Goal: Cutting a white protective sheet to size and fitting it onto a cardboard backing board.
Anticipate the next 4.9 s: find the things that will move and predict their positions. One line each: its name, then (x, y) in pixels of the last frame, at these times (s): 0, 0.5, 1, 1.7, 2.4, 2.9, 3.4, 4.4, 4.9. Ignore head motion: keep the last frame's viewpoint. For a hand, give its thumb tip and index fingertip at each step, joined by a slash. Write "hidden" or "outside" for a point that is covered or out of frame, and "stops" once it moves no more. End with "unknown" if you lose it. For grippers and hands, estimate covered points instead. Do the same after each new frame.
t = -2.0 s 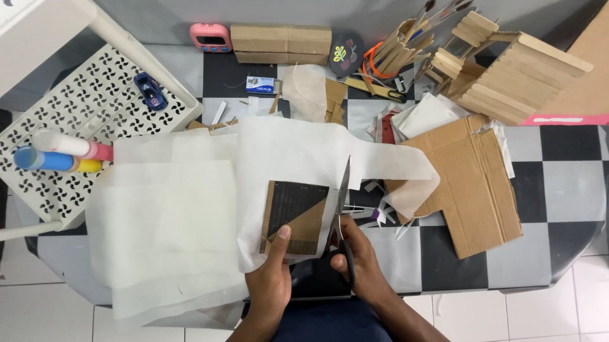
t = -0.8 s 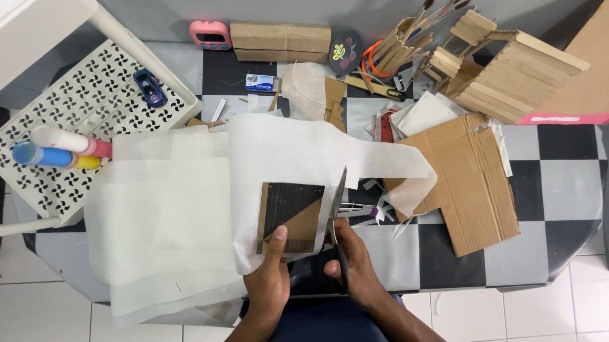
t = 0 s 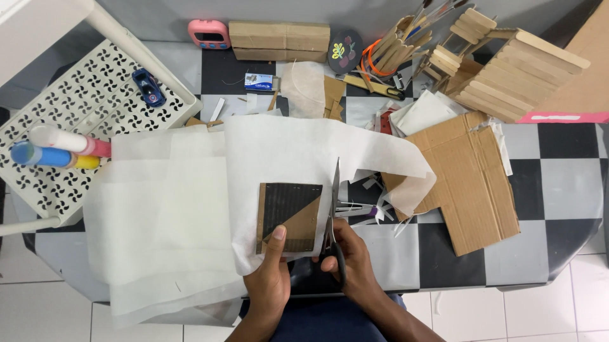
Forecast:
black-handled scissors: (332, 220) (334, 221) (334, 222) (335, 222) (340, 225) (383, 238) (387, 239) (388, 230) (389, 229)
small black and brown cardboard board: (289, 219) (292, 221) (291, 221) (292, 222) (291, 223) (299, 235) (302, 242) stops
white protective sheet with a trailing strip: (295, 157) (297, 158) (296, 159) (298, 161) (299, 160) (300, 173) (307, 178) stops
left hand: (281, 228)/(266, 202) (284, 231)/(270, 204) (284, 231)/(263, 205) (285, 233)/(258, 205) (283, 233)/(266, 205) (289, 242)/(274, 212) (291, 248)/(282, 217) (293, 246)/(282, 214) (294, 244)/(285, 213)
right hand: (330, 266)/(315, 231) (331, 265)/(317, 233) (327, 266)/(316, 231) (327, 263)/(319, 229) (343, 271)/(330, 236) (410, 291)/(374, 249) (419, 292)/(377, 247) (417, 279)/(382, 240) (415, 275)/(387, 239)

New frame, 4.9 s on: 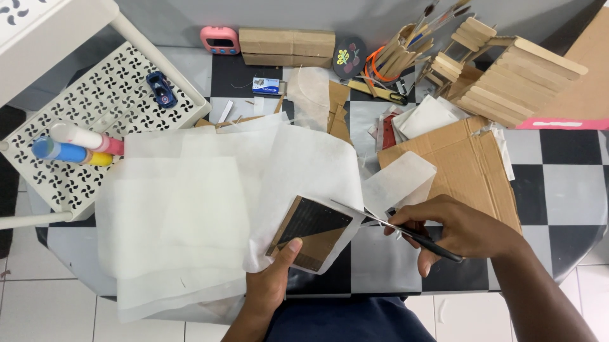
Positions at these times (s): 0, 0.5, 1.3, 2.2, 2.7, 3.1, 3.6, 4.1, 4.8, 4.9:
black-handled scissors: (392, 226) (391, 225) (389, 224) (387, 221) (388, 221) (387, 220) (384, 220) (385, 219) (426, 196) (401, 195)
small black and brown cardboard board: (309, 235) (310, 234) (317, 239) (319, 239) (324, 243) (326, 244) (329, 247) (331, 247) (320, 237) (330, 241)
left hand: (299, 239)/(290, 210) (299, 239)/(292, 210) (306, 244)/(303, 219) (308, 244)/(305, 218) (313, 248)/(312, 226) (317, 248)/(317, 225) (318, 250)/(315, 224) (321, 249)/(319, 224) (309, 239)/(307, 215) (319, 244)/(316, 220)
right hand: (418, 271)/(390, 237) (412, 267)/(391, 236) (414, 271)/(389, 235) (405, 262)/(388, 230) (406, 262)/(389, 230) (407, 264)/(386, 231) (406, 264)/(384, 231) (405, 261)/(383, 228) (426, 247)/(404, 206) (396, 242)/(380, 202)

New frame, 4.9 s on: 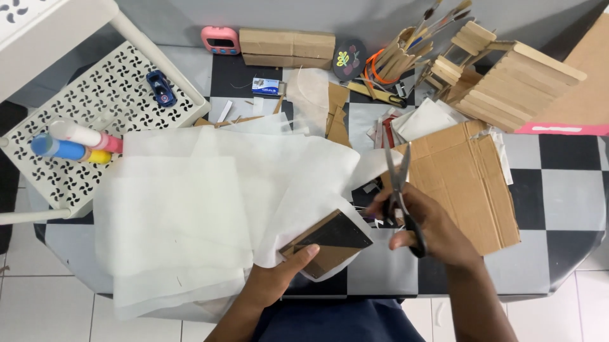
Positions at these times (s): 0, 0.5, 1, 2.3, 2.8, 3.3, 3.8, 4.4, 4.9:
black-handled scissors: (399, 198) (380, 182) (425, 123) (353, 215) (339, 209) (340, 209) (344, 207) (343, 201) (341, 199)
small black and brown cardboard board: (327, 243) (325, 241) (323, 141) (251, 162) (237, 178) (238, 180) (246, 178) (249, 177) (252, 181)
white protective sheet with a trailing strip: (310, 181) (309, 191) (252, 125) (303, 133) (293, 149) (292, 151) (299, 150) stops
left hand: (316, 246)/(314, 221) (315, 239)/(314, 222) (315, 170)/(301, 139) (257, 166)/(236, 135) (245, 182)/(219, 149) (249, 184)/(223, 153) (256, 181)/(230, 154) (258, 180)/(231, 151) (262, 184)/(237, 158)
right hand: (393, 245)/(378, 204) (348, 216)/(357, 194) (369, 132)/(397, 118) (387, 252)/(338, 231) (366, 249)/(329, 223) (366, 248)/(328, 222) (368, 243)/(337, 221) (366, 240)/(342, 219) (367, 237)/(341, 218)

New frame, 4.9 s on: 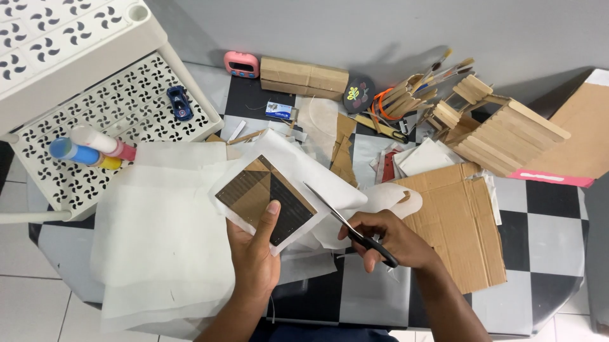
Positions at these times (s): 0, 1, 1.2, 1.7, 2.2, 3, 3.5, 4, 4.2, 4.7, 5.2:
black-handled scissors: (346, 225) (346, 222) (345, 220) (344, 216) (344, 216) (345, 222) (349, 224) (345, 223) (343, 224) (344, 220) (360, 210)
small black and brown cardboard board: (265, 200) (276, 206) (276, 208) (280, 211) (283, 214) (279, 219) (278, 224) (275, 228) (276, 227) (278, 225) (299, 205)
white protective sheet with a trailing strip: (314, 178) (314, 177) (314, 177) (316, 176) (315, 176) (319, 185) (319, 189) (317, 192) (318, 191) (319, 189) (267, 166)
left hand: (275, 204)/(251, 176) (284, 210)/(264, 183) (284, 211)/(264, 184) (288, 214)/(266, 186) (292, 219)/(270, 191) (287, 226)/(267, 197) (289, 232)/(270, 199) (286, 234)/(269, 201) (286, 234)/(270, 203) (288, 232)/(271, 201) (310, 211)/(297, 178)
right hand: (370, 264)/(344, 243) (367, 258)/(343, 237) (363, 258)/(342, 236) (359, 256)/(343, 232) (358, 255)/(341, 229) (373, 263)/(349, 242) (373, 271)/(346, 235) (367, 268)/(345, 237) (373, 272)/(344, 239) (374, 266)/(344, 235) (389, 254)/(354, 228)

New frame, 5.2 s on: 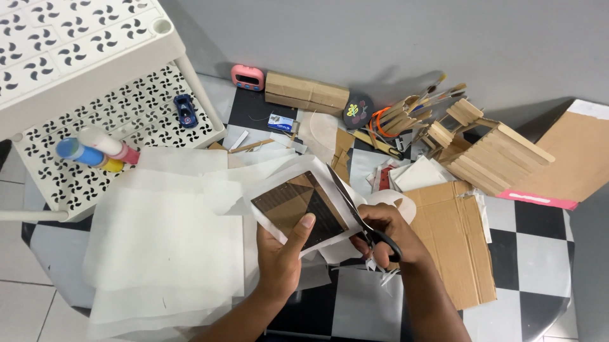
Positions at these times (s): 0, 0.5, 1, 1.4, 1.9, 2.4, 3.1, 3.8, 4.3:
black-handled scissors: (358, 219) (364, 216) (359, 211) (356, 204) (354, 206) (353, 205) stops
left hand: (311, 217)/(299, 185) (315, 215)/(305, 187) (313, 216)/(302, 188) (312, 218)/(297, 188) (311, 218)/(305, 193) (311, 220)/(306, 196) (310, 222)/(302, 196) stops
right hand: (386, 261)/(351, 236) (395, 259)/(355, 233) (390, 252)/(356, 225) (390, 247)/(356, 223) (385, 249)/(348, 224) (383, 247)/(351, 223) (384, 249)/(350, 221) (380, 250)/(346, 215) (382, 251)/(346, 217)

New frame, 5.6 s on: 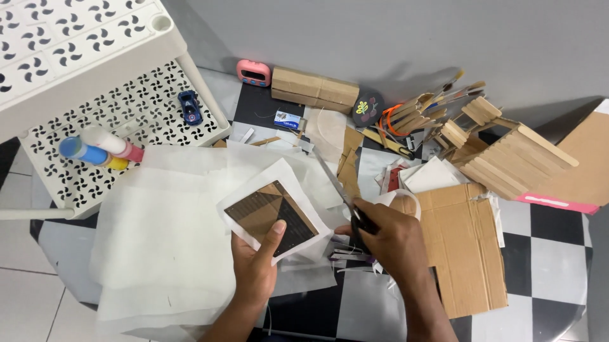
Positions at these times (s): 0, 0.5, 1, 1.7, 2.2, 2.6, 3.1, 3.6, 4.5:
black-handled scissors: (348, 202) (330, 202) (316, 173) stops
small black and brown cardboard board: (271, 219) (278, 228) (303, 233) (313, 228) (306, 215) (306, 212) (318, 228) (317, 245) (316, 237)
left hand: (281, 224)/(266, 195) (284, 232)/(275, 207) (311, 237)/(308, 217) (308, 221)/(308, 210) (300, 208)/(297, 196) (299, 205)/(295, 195) (307, 227)/(302, 215) (312, 253)/(301, 233) (307, 241)/(296, 225)
right hand: (337, 231)/(351, 206) (317, 221)/(335, 204) (322, 242)/(332, 232) (331, 237)/(337, 226) (328, 223)/(332, 211) (326, 221)/(329, 209) (334, 227)/(337, 208) (352, 230)/(351, 227) (352, 219)/(341, 211)

